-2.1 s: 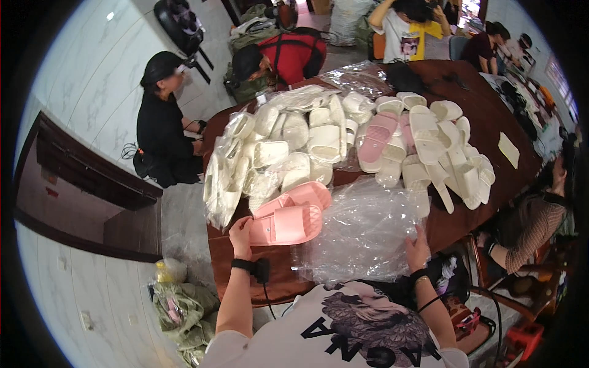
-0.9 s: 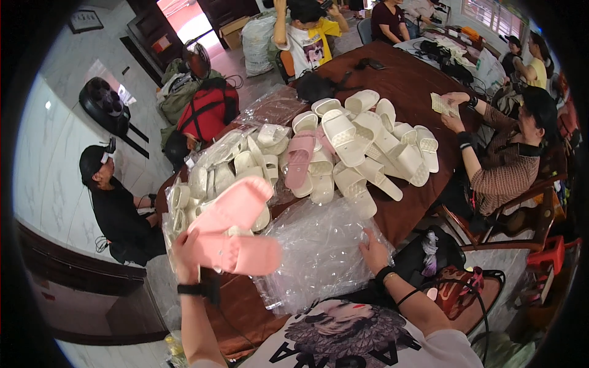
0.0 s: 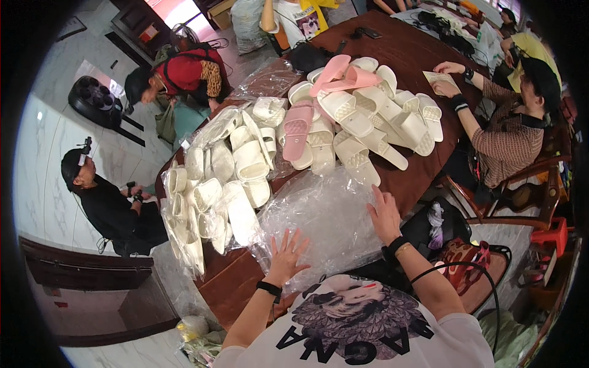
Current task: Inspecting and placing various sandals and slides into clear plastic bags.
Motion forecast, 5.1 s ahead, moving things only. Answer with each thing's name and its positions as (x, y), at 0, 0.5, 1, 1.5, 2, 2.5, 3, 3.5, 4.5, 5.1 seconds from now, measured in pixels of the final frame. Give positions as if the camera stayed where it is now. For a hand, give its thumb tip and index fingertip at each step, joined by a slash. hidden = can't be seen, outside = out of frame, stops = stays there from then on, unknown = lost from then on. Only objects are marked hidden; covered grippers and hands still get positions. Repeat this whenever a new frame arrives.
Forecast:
left hand: (311, 268)/(310, 240) (305, 263)/(301, 237) (306, 239)/(294, 210) (312, 276)/(303, 250) (304, 272)/(284, 255) (293, 276)/(272, 268) (288, 302)/(270, 304) (280, 304)/(262, 309) (306, 324)/(291, 333) (325, 339)/(313, 352)
right hand: (370, 208)/(373, 187) (360, 206)/(357, 188) (358, 207)/(351, 183) (384, 239)/(370, 213) (385, 216)/(378, 195) (386, 196)/(383, 182) unknown

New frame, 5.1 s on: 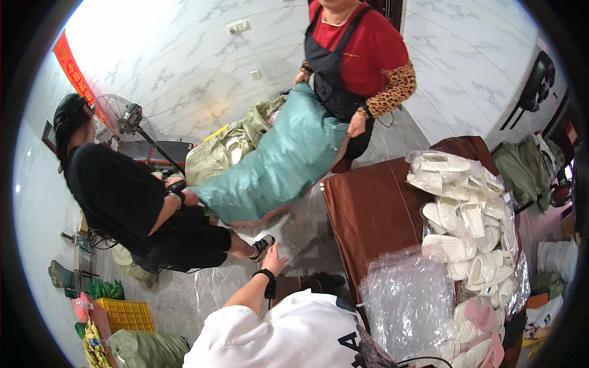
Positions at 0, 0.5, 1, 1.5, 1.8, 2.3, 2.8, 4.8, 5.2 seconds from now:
pair of white slides: (438, 168) (438, 168) (438, 168) (453, 171) (459, 173) (429, 315) (402, 315) (397, 311) (413, 297)
clear plastic bag: (435, 168) (435, 168) (435, 168) (451, 170) (458, 170) (437, 321) (415, 310) (410, 326) (422, 324)
left hand: (287, 258)/(277, 239) (322, 233)/(323, 220) (435, 184)/(440, 165) (446, 172)/(451, 159) (458, 150)/(458, 145) (462, 287)/(457, 292) (443, 252)/(442, 254) (398, 306)/(394, 317) (419, 286)/(416, 295)

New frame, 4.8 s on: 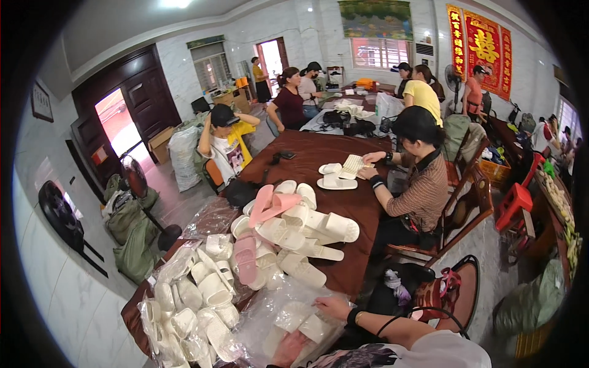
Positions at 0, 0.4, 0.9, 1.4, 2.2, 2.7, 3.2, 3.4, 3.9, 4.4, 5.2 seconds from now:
pair of white slides: (299, 328) (279, 332) (259, 358) outside outside (286, 338) outside (235, 333) (238, 271) stops
clear plastic bag: (299, 317) (291, 312) (283, 308) (271, 321) (301, 296) (337, 255) (291, 320) (286, 325) stops
left hand: (295, 334)/(305, 327) (267, 339)/(275, 332) outside/(265, 366) outside outside (282, 341)/(288, 337) outside (225, 334)/(229, 331) (298, 329)/(282, 311) (305, 348)/(289, 331) (288, 344)/(270, 333)
right hand: (320, 304)/(317, 302) (332, 285)/(327, 284) (272, 308)/(271, 310) (263, 329)/(263, 332) (333, 276)/(330, 278) (364, 248)/(359, 250) (329, 292)/(326, 292) (328, 303)/(325, 296) (332, 300)/(325, 291) (314, 306)/(304, 296) (315, 307)/(303, 303)

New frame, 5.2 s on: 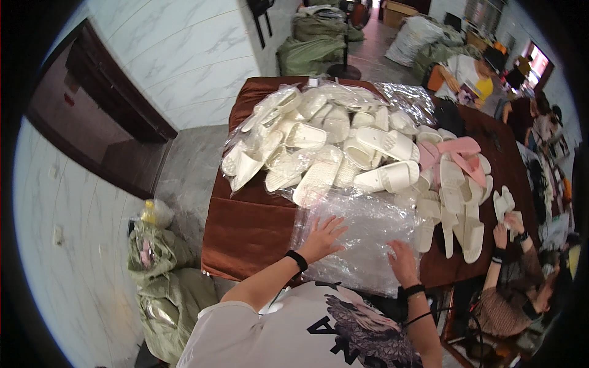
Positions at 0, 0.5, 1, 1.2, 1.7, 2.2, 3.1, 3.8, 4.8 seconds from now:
left hand: (340, 249)/(344, 226) (287, 238)/(273, 221) (292, 263)/(264, 236) (291, 263)/(264, 235) (292, 263)/(265, 235) (292, 263)/(264, 234) (290, 264)/(264, 235) (290, 265)/(263, 236) (233, 293)/(223, 285)
right hand: (391, 255)/(391, 242) (398, 257)/(399, 251) (382, 243)/(381, 234) (386, 244)/(386, 235) (391, 245)/(392, 237) (397, 246)/(398, 238) (401, 252)/(403, 245) (398, 253)/(401, 245) (269, 216)/(271, 205)

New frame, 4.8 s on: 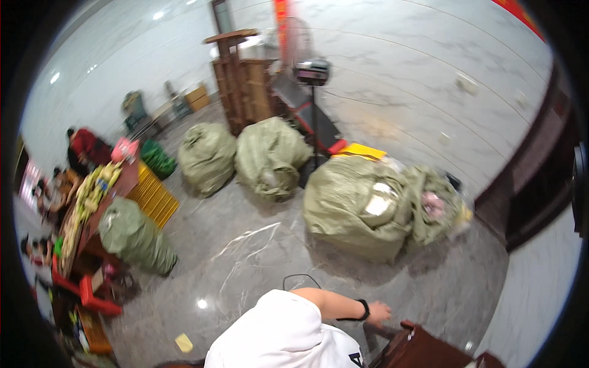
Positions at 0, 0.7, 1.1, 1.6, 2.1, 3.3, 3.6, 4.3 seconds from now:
left hand: (375, 329)/(386, 321) (271, 350)/(270, 352) (296, 356)/(294, 356) (272, 327)/(269, 326) (280, 214)/(278, 212) (305, 151)/(306, 150) stops
right hand: outside (450, 260)/(453, 261) (376, 211)/(383, 213) (357, 209)/(360, 212) (377, 266)/(378, 271) (289, 224)/(289, 227) (290, 224)/(289, 227) (286, 232)/(285, 235)

